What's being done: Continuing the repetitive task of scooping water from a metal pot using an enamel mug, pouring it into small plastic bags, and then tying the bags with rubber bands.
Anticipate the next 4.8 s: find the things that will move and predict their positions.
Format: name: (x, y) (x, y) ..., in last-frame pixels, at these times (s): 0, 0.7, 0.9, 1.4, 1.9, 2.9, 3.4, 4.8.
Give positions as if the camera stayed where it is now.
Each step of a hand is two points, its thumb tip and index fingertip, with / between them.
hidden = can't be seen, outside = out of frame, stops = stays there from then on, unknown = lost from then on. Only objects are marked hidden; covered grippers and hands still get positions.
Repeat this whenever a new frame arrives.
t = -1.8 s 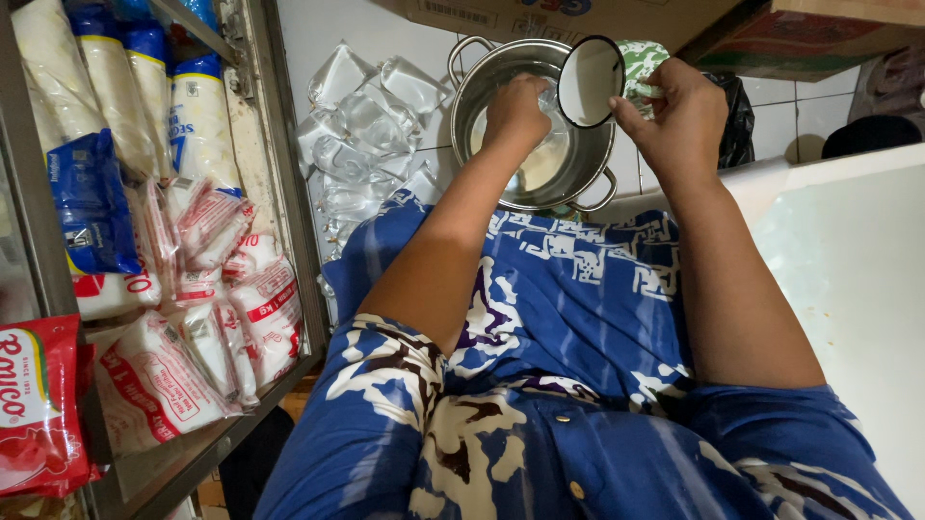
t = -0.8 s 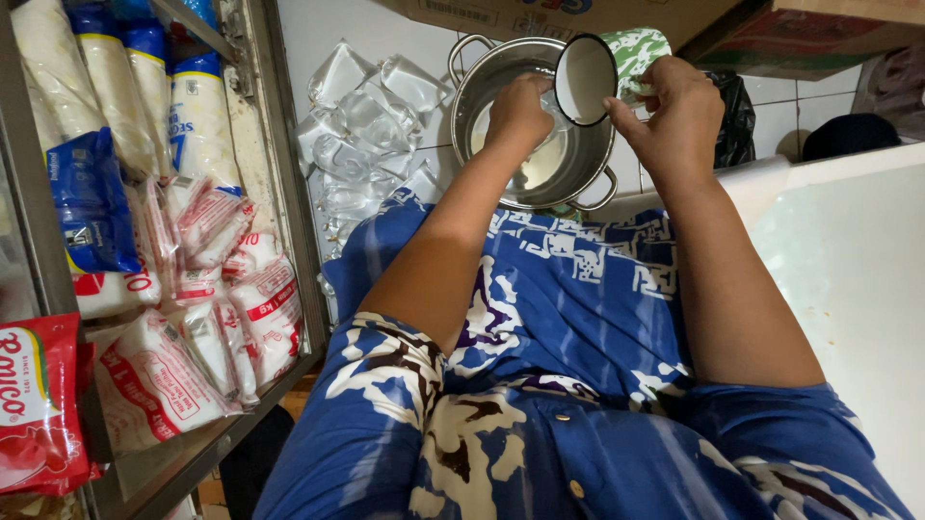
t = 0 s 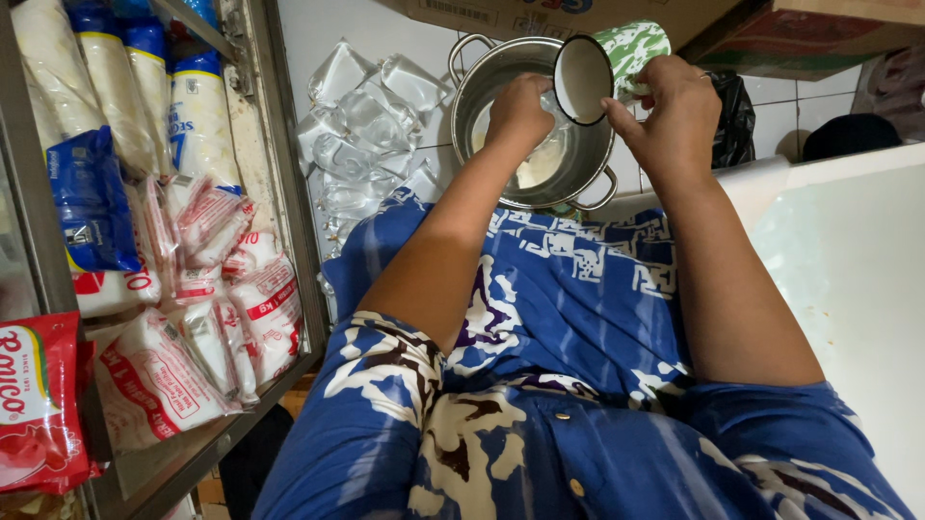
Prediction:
green and white enamel mug: (607, 69) (609, 64) (609, 62) (609, 57) (608, 56) (602, 86) (564, 129) (540, 163)
small clear plastic bag: (551, 121) (551, 121) (551, 121) (551, 122) (553, 122) (548, 104) (549, 88) (533, 79)
left hand: (538, 122)/(559, 87) (538, 123)/(560, 84) (537, 124)/(559, 87) (541, 122)/(559, 87) (544, 123)/(558, 90) (542, 112)/(553, 70) (534, 110)/(549, 64) (521, 98)/(536, 54)
right hand: (610, 114)/(642, 97) (608, 115)/(642, 100) (607, 116)/(642, 98) (606, 113)/(638, 95) (604, 115)/(636, 98) (632, 87)/(636, 94) (566, 151)/(565, 145) (559, 165)/(564, 170)

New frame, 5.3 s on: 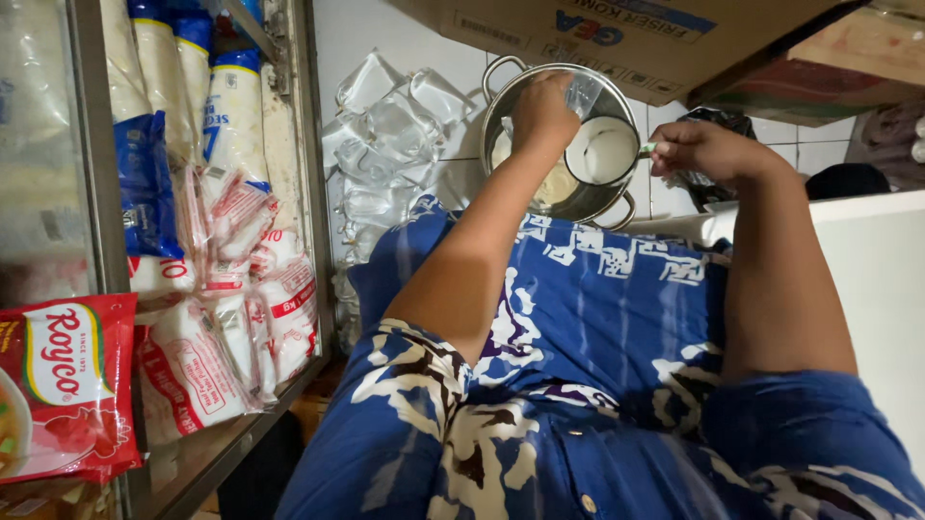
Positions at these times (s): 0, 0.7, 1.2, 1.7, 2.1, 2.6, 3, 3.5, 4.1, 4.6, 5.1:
green and white enamel mug: (603, 152) (668, 76) (665, 83) stops
small clear plastic bag: (580, 98) (594, 111) (592, 130) stops
left hand: (563, 115)/(578, 74) (576, 128)/(592, 88) (584, 133)/(600, 95) (586, 133)/(599, 96) (586, 131)/(600, 93) (588, 132)/(602, 94) (585, 135)/(603, 96) stops
right hand: (657, 157)/(661, 173) (716, 101)/(722, 118) (707, 101)/(714, 121) (698, 106)/(710, 119) (698, 106)/(709, 119) (696, 107)/(712, 122) (695, 109)/(715, 124) (692, 111)/(716, 128) (687, 113)/(713, 127) (686, 113)/(709, 127) (682, 115)/(700, 124)

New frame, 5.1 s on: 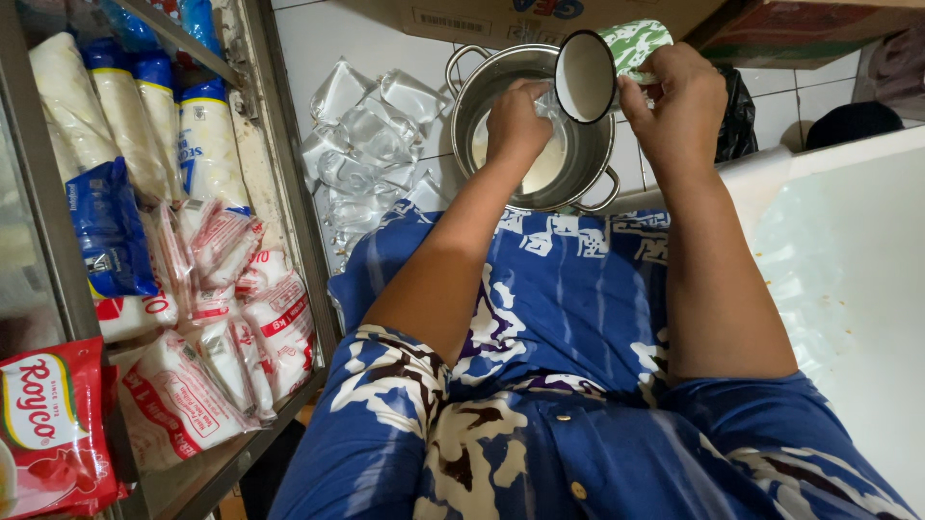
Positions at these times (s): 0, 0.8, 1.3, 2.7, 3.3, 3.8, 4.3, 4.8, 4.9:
green and white enamel mug: (608, 65) (609, 62) (608, 58) (642, 35) (583, 130) (538, 176) (526, 177) (540, 160) (540, 160)
small clear plastic bag: (551, 116) (552, 117) (553, 120) (539, 120) (525, 111) (520, 119) stops
left hand: (538, 125)/(557, 84) (547, 123)/(559, 85) (544, 126)/(559, 87) (533, 113)/(537, 81) (514, 94)/(518, 62) (507, 99)/(512, 64) (505, 97)/(509, 64) (501, 97)/(507, 68) (498, 94)/(506, 64)
right hand: (629, 91)/(648, 98) (621, 95)/(645, 97) (616, 93)/(637, 98) (671, 54)/(684, 72) (600, 131)/(603, 131) (551, 192)/(554, 185) (546, 200)/(546, 197) (538, 175)/(540, 151) (566, 129)/(558, 115)

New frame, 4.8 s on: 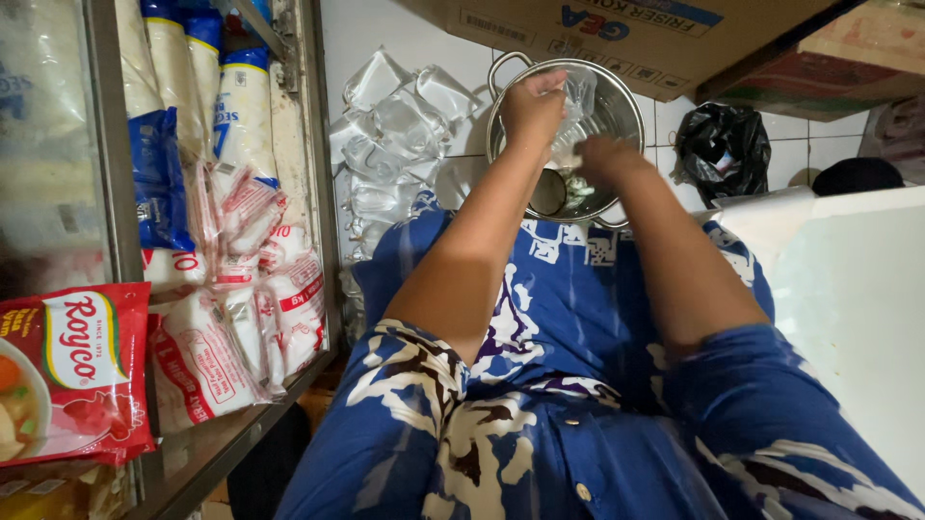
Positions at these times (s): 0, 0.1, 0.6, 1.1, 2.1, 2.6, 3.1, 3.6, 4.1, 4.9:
small clear plastic bag: (572, 118) (571, 119) (573, 123) (588, 131) (608, 138) (610, 131) (601, 131) (606, 133) (604, 122) (608, 121)
left hand: (561, 99)/(569, 72) (558, 96)/(569, 68) (572, 93)/(581, 75) (603, 98)/(604, 93) (619, 93)/(633, 85) (633, 92)/(624, 47) (613, 134)/(625, 88) (613, 122)/(612, 119) (612, 109)/(609, 122) (628, 120)/(626, 117)
right hand: (573, 182)/(576, 160) (610, 141)/(602, 127) (577, 134)/(584, 127) (595, 113)/(616, 110) (603, 105)/(612, 101) (615, 97)/(625, 97) (605, 110)/(611, 112) (613, 101)/(614, 102) (623, 96)/(609, 95) (627, 95)/(629, 102)

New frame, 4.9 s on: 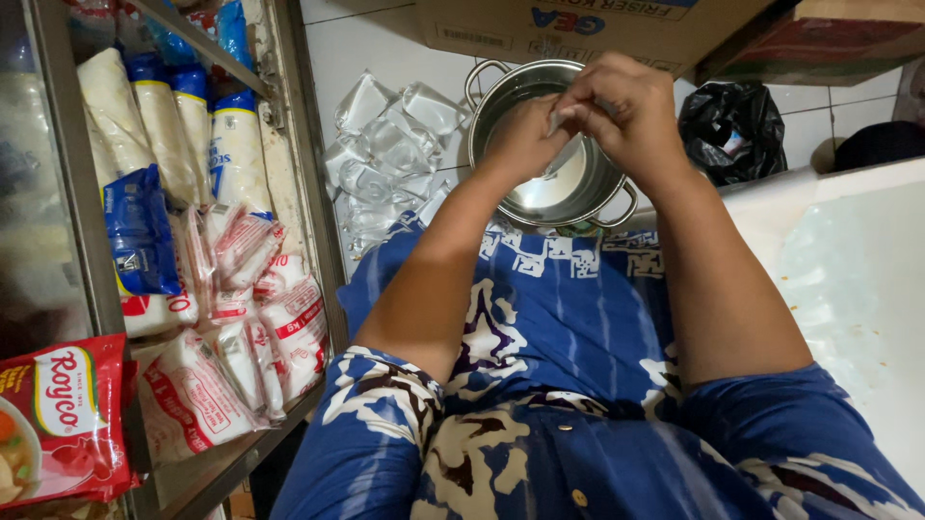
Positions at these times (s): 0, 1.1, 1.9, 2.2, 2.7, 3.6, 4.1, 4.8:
small clear plastic bag: (558, 134) (477, 101) (480, 124) (488, 111) (487, 126) (481, 124) (490, 110) (470, 111)
left hand: (584, 129)/(584, 124) (442, 67)/(482, 79) (416, 73)/(463, 92) (459, 74)/(493, 92) (445, 74)/(484, 104) (428, 74)/(470, 105) (436, 75)/(466, 110) (399, 70)/(434, 103)
right hand: (564, 110)/(566, 117) (510, 136)/(519, 92) (507, 223)/(486, 181) (520, 127)/(478, 124) (482, 199)/(472, 146) (480, 169)/(507, 83) (544, 109)/(489, 117) (497, 164)/(506, 93)

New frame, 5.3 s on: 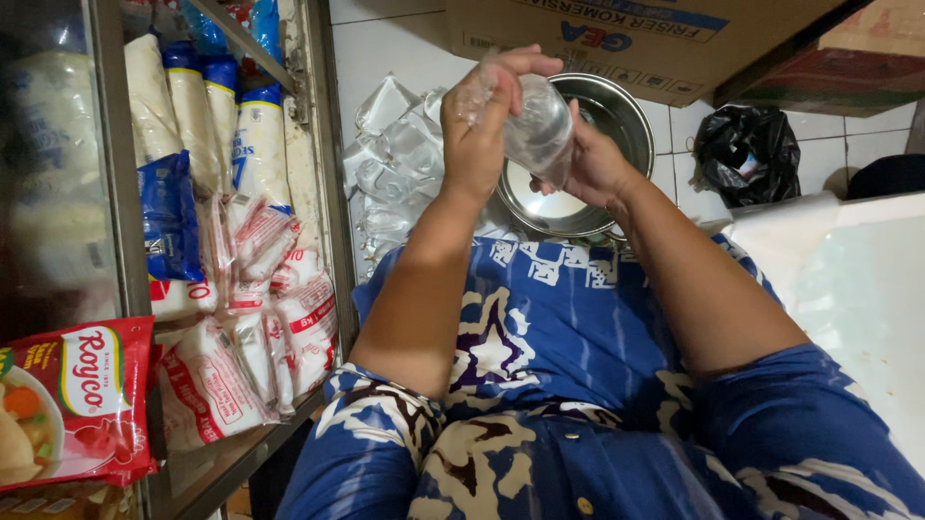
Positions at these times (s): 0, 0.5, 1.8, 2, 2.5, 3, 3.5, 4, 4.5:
small clear plastic bag: (535, 124) (513, 111) (546, 143) (538, 155) (539, 166) (546, 161) (552, 162) (556, 165) (597, 315)
left hand: (508, 83)/(513, 124) (443, 67)/(480, 106) (524, 92)/(540, 128) (525, 124)/(522, 143) (494, 117)/(492, 168) (497, 117)/(493, 169) (508, 118)/(505, 169) (515, 121)/(513, 171) (587, 286)/(574, 327)
right hand: (574, 109)/(521, 140) (526, 170)/(538, 96) (664, 163)/(647, 164) (629, 250)/(619, 248) (601, 249)/(625, 244) (600, 246)/(630, 250) (622, 264)/(614, 265) (588, 268)/(603, 291) (686, 256)/(684, 256)

